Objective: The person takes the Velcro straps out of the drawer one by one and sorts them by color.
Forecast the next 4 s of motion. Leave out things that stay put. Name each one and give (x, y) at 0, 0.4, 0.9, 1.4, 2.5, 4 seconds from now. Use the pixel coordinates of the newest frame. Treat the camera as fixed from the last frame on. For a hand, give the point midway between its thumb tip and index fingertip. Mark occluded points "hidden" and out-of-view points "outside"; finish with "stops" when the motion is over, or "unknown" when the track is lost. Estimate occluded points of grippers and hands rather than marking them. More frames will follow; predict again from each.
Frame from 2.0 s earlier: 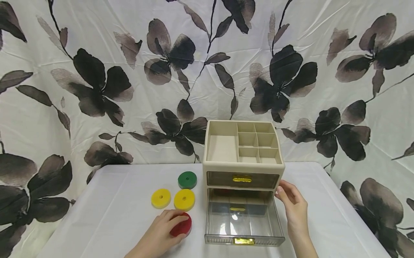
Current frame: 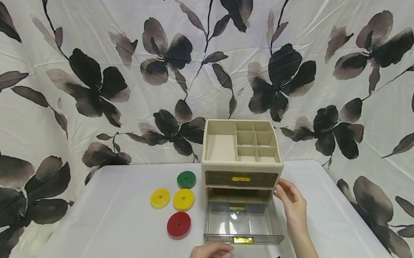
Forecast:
clear drawer with gold handle: (243, 219) (243, 219) (242, 220) (242, 219) (241, 211) (240, 200)
left hand: (227, 251) (231, 247) (232, 246) (232, 244) (231, 224) (230, 203)

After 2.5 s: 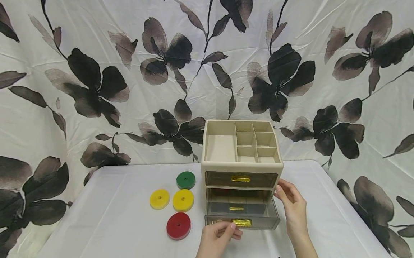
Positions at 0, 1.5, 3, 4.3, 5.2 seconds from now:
clear drawer with gold handle: (241, 211) (240, 200) (239, 196) stops
left hand: (232, 224) (231, 203) (229, 195) (232, 212) (231, 208)

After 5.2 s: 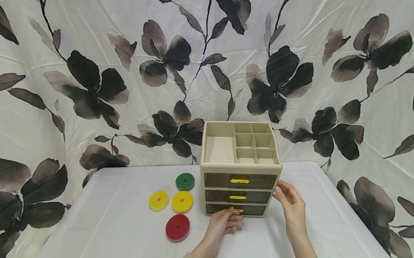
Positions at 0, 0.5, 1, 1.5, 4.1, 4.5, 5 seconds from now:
clear drawer with gold handle: (236, 210) (236, 211) (236, 214) (237, 219) hidden (238, 231) (238, 231)
left hand: (230, 210) (231, 212) (230, 218) (231, 228) unknown

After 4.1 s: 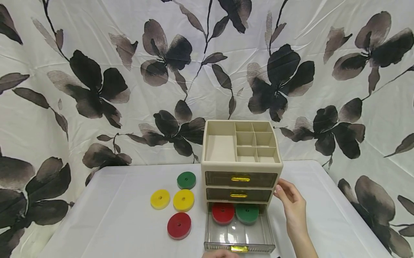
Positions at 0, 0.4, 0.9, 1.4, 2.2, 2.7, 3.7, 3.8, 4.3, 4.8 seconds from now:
red Velcro strap roll: (223, 213) (223, 213) (223, 213) (224, 213) (224, 213) (225, 215) (227, 218) (227, 218) (228, 220) (229, 222)

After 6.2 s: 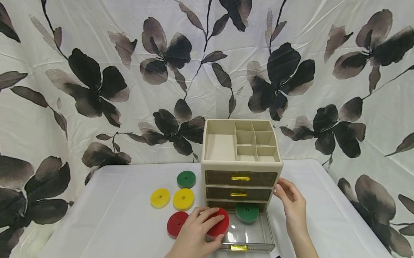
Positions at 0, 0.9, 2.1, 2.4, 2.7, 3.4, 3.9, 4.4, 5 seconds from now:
red Velcro strap roll: (216, 222) (191, 218) (161, 218) (156, 219) (153, 220) stops
left hand: (218, 225) (194, 219) (163, 216) (158, 216) (155, 217) (155, 219) (156, 219) (157, 216) (167, 211)

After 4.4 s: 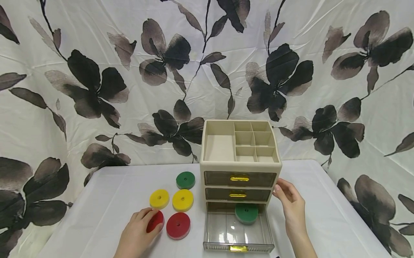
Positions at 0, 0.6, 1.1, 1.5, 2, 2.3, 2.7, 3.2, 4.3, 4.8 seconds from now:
left hand: (156, 217) (166, 212) (180, 215) (193, 216) (206, 217) (215, 217) (227, 217) (233, 214) (242, 214) (242, 219)

